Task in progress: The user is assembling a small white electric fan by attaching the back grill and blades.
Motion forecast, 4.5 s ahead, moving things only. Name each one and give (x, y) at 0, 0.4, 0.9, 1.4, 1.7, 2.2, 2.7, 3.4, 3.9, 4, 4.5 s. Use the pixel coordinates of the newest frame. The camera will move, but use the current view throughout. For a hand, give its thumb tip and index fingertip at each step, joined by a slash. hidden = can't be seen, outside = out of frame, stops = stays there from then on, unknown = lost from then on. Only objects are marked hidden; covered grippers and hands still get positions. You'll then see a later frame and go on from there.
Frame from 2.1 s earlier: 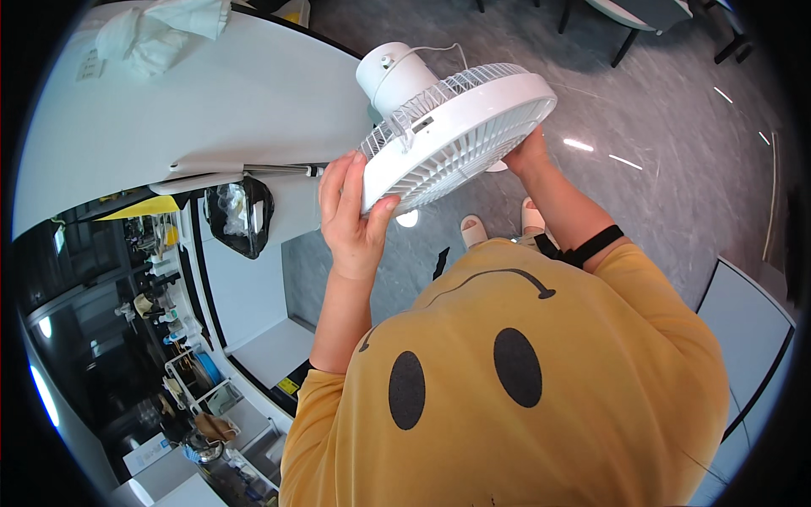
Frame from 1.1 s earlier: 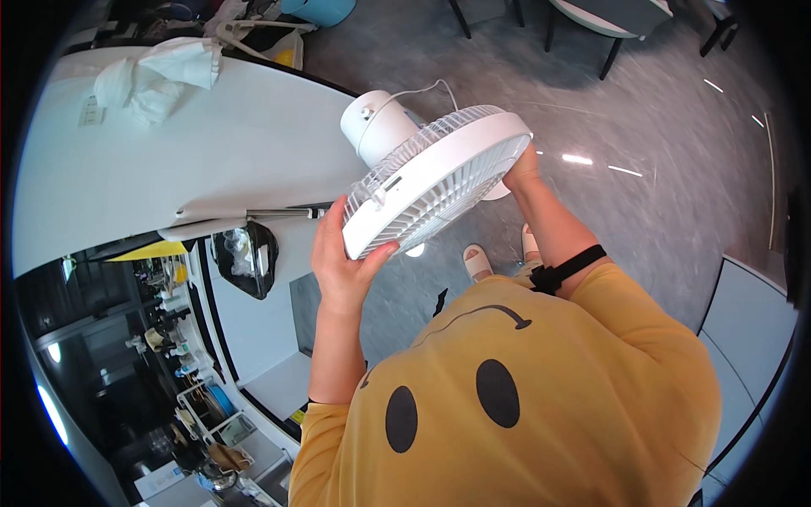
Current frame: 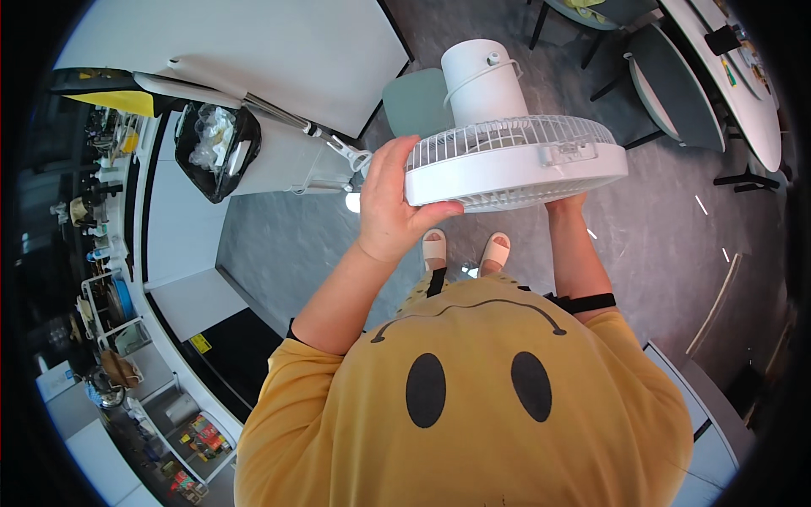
white front fan grille: (517, 181) (522, 183) (517, 187) (502, 170) (505, 171) (494, 168) (513, 171) (530, 210) (542, 201) (532, 204) (486, 176)
white pedestal fan: (492, 117) (502, 119) (502, 122) (490, 106) (498, 109) (486, 107) (508, 113) (527, 128) (539, 129) (530, 131) (488, 112)
left hand: (464, 211)/(414, 138) (467, 211)/(427, 131) (458, 208)/(425, 142) (435, 199)/(396, 143) (434, 202)/(396, 148) (422, 215)/(388, 136) (396, 197)/(400, 144) (432, 195)/(406, 152) (455, 199)/(416, 152) (446, 198)/(415, 155) (392, 200)/(375, 162)
right hand: (582, 157)/(571, 142) (586, 164)/(566, 145) (583, 165)/(571, 151) (615, 160)/(584, 138) (601, 144)/(577, 140) (608, 144)/(581, 135) (623, 160)/(609, 142) (614, 178)/(599, 160) (600, 167)/(584, 151) (596, 171)/(581, 155) (601, 193)/(617, 164)

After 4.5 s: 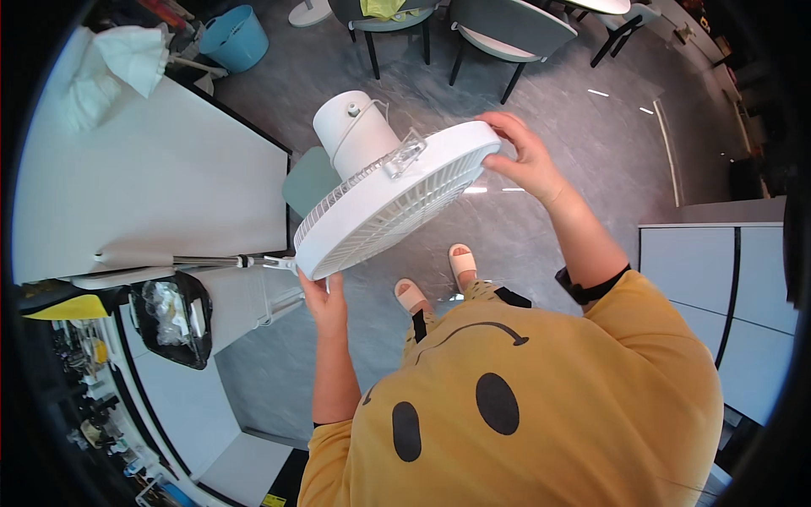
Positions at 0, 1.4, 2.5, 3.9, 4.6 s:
white front fan grille: (399, 203) (441, 193) (413, 195) (454, 214) (450, 200)
white pedestal fan: (366, 152) (410, 148) (370, 152) (395, 158) (390, 157)
left hand: (341, 275)/(307, 253) (398, 222)/(377, 186) (418, 189)/(367, 162) (409, 241)/(415, 188) (426, 236)/(419, 176)
right hand: (495, 147)/(492, 115) (480, 198)/(490, 156) (445, 186)/(428, 189) (473, 220)/(451, 220) (473, 204)/(449, 202)

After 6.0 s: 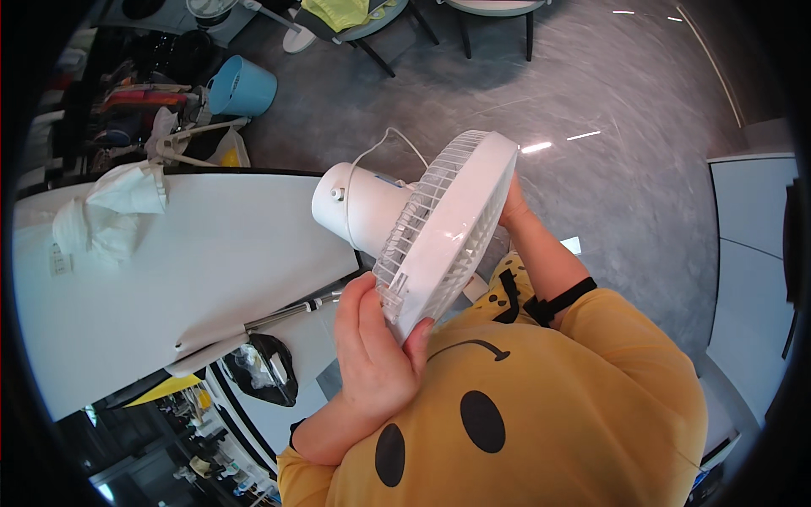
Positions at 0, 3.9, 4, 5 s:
white pedestal fan: (387, 218) (398, 201) (396, 203) (378, 208)
left hand: (416, 322)/(369, 281) (420, 324)/(345, 308) (420, 325)/(347, 308) (403, 318)/(340, 300)
right hand: (500, 151)/(471, 151) (496, 128)/(473, 131) (495, 127)/(472, 130) (484, 127)/(465, 124)

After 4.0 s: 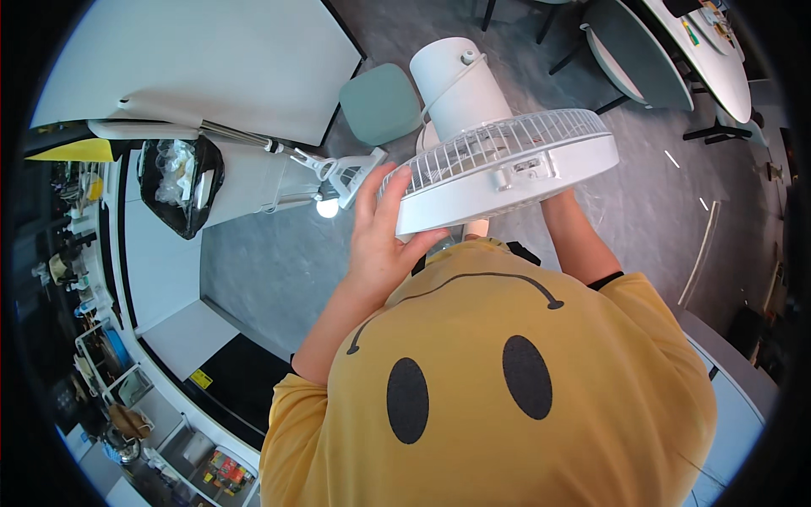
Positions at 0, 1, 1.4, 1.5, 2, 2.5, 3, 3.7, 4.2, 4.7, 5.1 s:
white front fan grille: (507, 191) (503, 173) (494, 163) (491, 161) (500, 155) (505, 158) (533, 159) (531, 165) (507, 171) (477, 189) (471, 185)
white pedestal fan: (473, 120) (466, 112) (460, 96) (460, 94) (465, 94) (472, 95) (509, 96) (508, 98) (484, 106) (461, 122) (445, 122)
left hand: (440, 233)/(398, 167) (449, 217)/(421, 155) (437, 206)/(422, 121) (446, 203)/(427, 116) (481, 199)/(471, 122) (468, 204)/(436, 127) (473, 211)/(439, 135) (479, 207)/(457, 131) (469, 207)/(448, 132) (413, 235)/(372, 167) (404, 221)/(387, 163)
right hand: (565, 142)/(548, 127) (565, 135)/(553, 120) (551, 133)/(542, 119) (546, 133)/(537, 121) (550, 133)/(537, 125) (583, 124)/(558, 112) (603, 116)/(575, 100) (595, 135)/(583, 97) (528, 176)/(550, 110) (571, 182)/(567, 110) (599, 166)/(587, 97)

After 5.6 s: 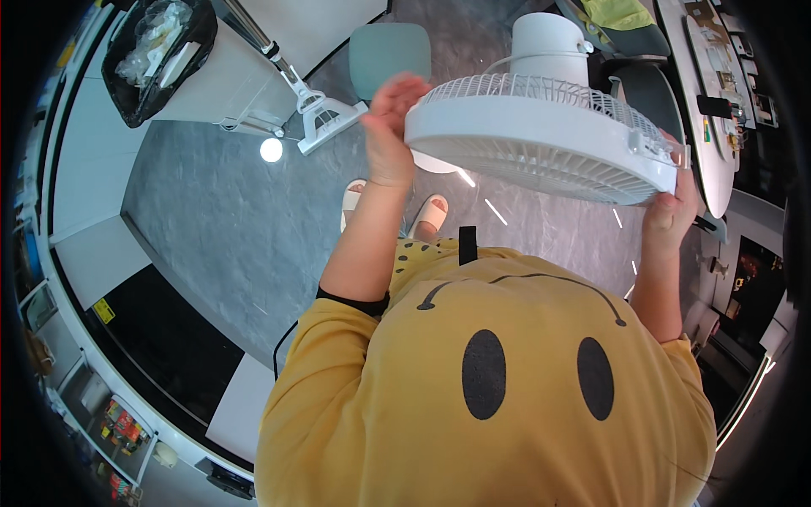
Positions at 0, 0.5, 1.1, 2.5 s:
white front fan grille: (539, 152) (532, 239) (523, 297) (526, 265)
white pedestal fan: (549, 79) (542, 141) (536, 167) (546, 152)
left hand: (382, 110)/(415, 86) (475, 148)/(481, 162) (478, 166)/(480, 178) (423, 168)/(442, 169)
right hand: (669, 200)/(663, 138) (651, 246)/(653, 176) (650, 262)/(655, 182) (693, 259)/(668, 194)

